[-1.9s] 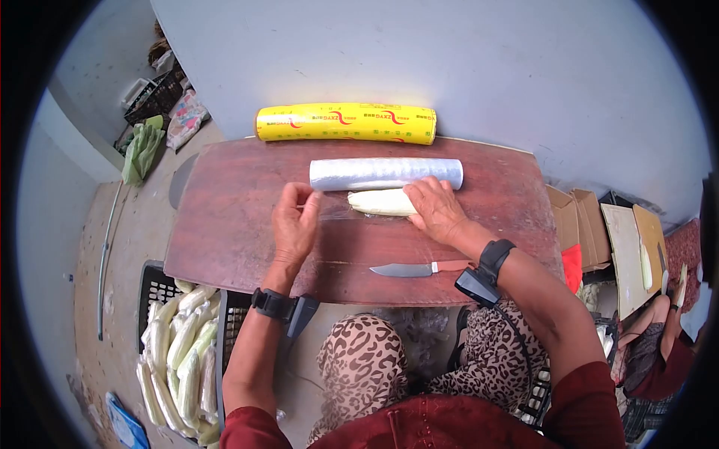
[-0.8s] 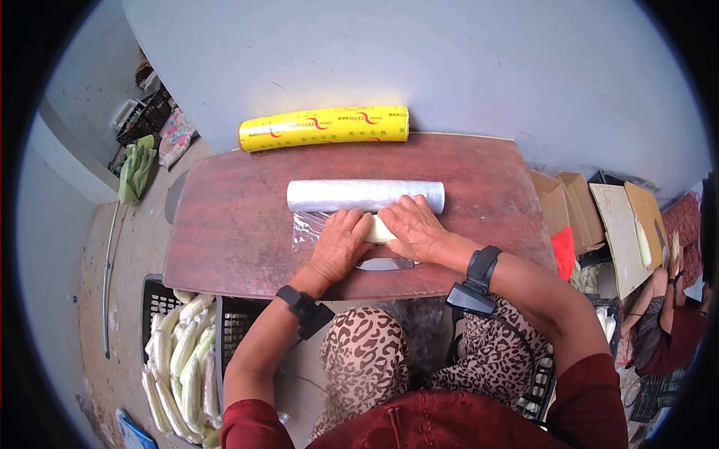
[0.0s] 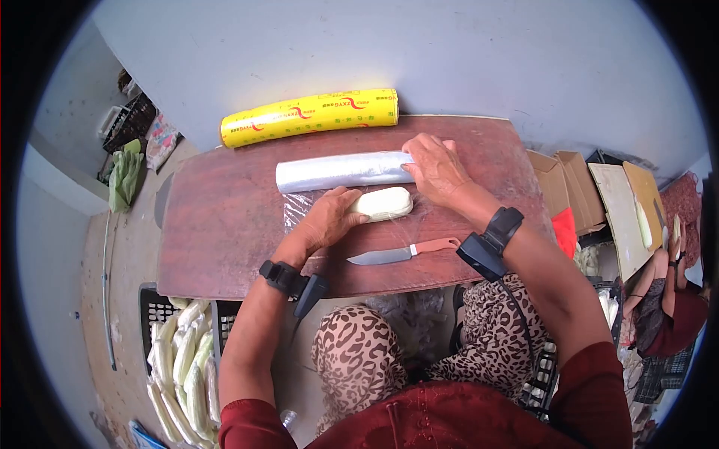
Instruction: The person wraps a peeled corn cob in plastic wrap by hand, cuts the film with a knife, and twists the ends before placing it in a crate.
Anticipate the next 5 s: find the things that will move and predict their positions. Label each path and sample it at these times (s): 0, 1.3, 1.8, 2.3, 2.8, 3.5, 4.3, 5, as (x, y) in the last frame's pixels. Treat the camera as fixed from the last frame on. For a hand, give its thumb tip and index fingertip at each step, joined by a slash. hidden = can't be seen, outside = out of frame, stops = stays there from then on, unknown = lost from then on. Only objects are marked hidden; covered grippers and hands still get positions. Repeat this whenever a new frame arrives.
peeled corn cob: (367, 207) (367, 211) (368, 210) (366, 211) (367, 211) (364, 212) (366, 213) (363, 221)
left hand: (363, 220)/(362, 196) (367, 237)/(363, 200) (366, 230)/(364, 201) (364, 221)/(362, 202) (363, 222)/(361, 202) (361, 221)/(360, 202) (363, 219)/(360, 199) (332, 217)/(318, 222)
right hand: (406, 168)/(409, 156) (414, 188)/(415, 190) (416, 190)/(423, 189) (438, 183)/(439, 178) (420, 219)/(425, 214) (430, 213)/(430, 211) (393, 226)/(379, 203) (394, 228)/(384, 215)

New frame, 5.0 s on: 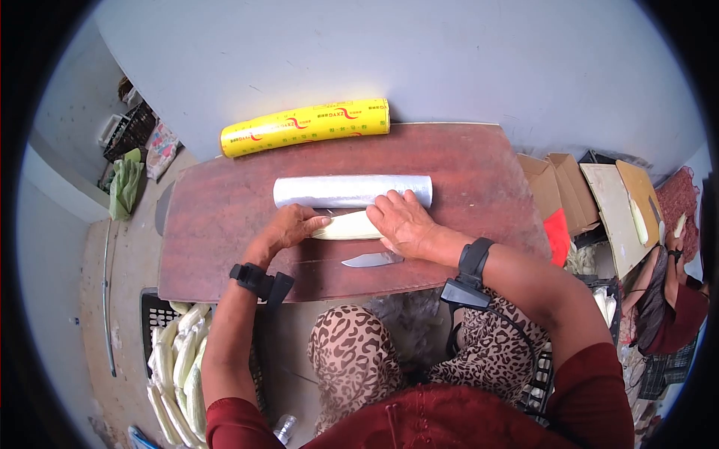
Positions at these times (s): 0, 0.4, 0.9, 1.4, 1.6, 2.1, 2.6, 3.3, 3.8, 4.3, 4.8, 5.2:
peeled corn cob: (357, 226) (358, 225) (358, 223) (359, 217) (361, 214) (363, 211) (364, 218) (364, 236) (360, 237) (360, 237) (366, 237) (369, 234)
clear plastic wrap roll: (353, 191) (353, 191) (353, 191) (355, 181) (355, 171) (357, 190) stops
left hand: (328, 222)/(315, 227) (263, 202)/(257, 200) (363, 246)/(367, 209) (368, 240)/(364, 203) (369, 237)/(364, 199) (367, 233)/(363, 198) (347, 241)/(335, 215) (333, 261)/(320, 248) (294, 254)/(290, 254) (283, 254)/(277, 256) (341, 243)/(340, 233) (365, 260)/(371, 223)
right hand: (387, 232)/(377, 219) (388, 229)/(379, 218) (385, 225)/(378, 214) (376, 199)/(380, 188) (378, 174)/(380, 161) (386, 233)/(381, 204) (390, 231)/(385, 208) (395, 247)/(388, 222) stops

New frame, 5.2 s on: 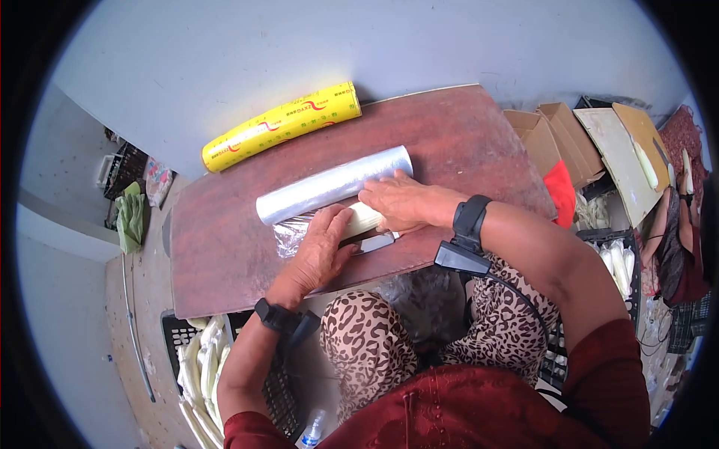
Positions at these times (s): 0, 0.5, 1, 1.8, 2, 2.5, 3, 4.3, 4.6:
peeled corn cob: (353, 221) (350, 213) (347, 211) (345, 216) (341, 218) stops
knife with orange handle: (389, 237) (389, 237) (389, 237) (389, 237) (389, 237) (389, 237) (389, 237) (409, 236) (382, 157)
left hand: (353, 248)/(351, 210) (357, 235)/(345, 198) (357, 233)/(345, 195) (352, 234)/(344, 201) (332, 240)/(321, 216) (280, 250)/(275, 248) (335, 231)/(332, 200) (343, 240)/(341, 204) (341, 241)/(341, 204)
right hand: (383, 226)/(373, 204) (383, 215)/(379, 191) (417, 182)/(417, 177) (376, 223)/(361, 200) (375, 220)/(363, 202) (374, 217)/(364, 198) (374, 218)/(365, 198) (422, 229)/(420, 217) (405, 178)/(409, 168)

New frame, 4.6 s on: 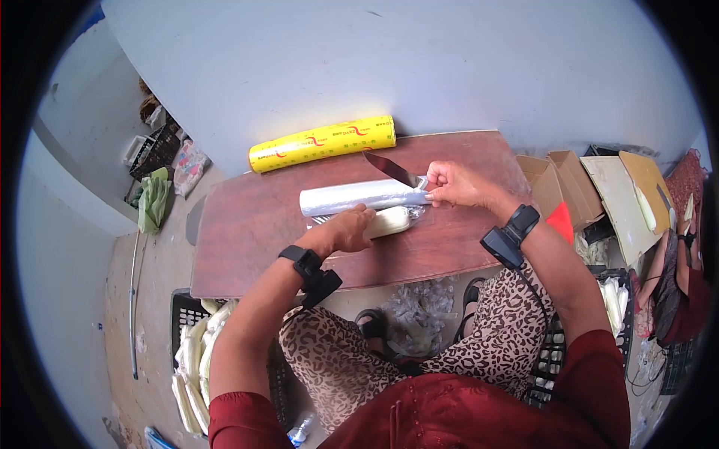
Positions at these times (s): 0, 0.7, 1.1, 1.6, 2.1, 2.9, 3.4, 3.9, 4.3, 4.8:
peeled corn cob: (370, 224) (370, 226) (370, 223) (370, 226) (374, 239) stops
knife with orange handle: (413, 180) (403, 190) (419, 190) (396, 197) (380, 215) (361, 220) (353, 219) (377, 216) (416, 211) (467, 211)
left hand: (368, 246)/(371, 216) (382, 256)/(375, 221) (386, 242)/(374, 212) (382, 240)/(372, 214) (382, 255)/(375, 227) (380, 258)/(372, 227) (380, 257)/(375, 230) (377, 258)/(371, 230) (375, 257)/(369, 230) (372, 259)/(369, 231)
right hand: (429, 198)/(434, 191) (413, 191)/(418, 192) (431, 192)/(435, 191) (412, 199)/(414, 197) (391, 212)/(390, 207) (373, 222)/(371, 220) (364, 222)/(365, 220) (392, 215)/(391, 215) (430, 213)/(430, 212) (479, 212)/(479, 209)

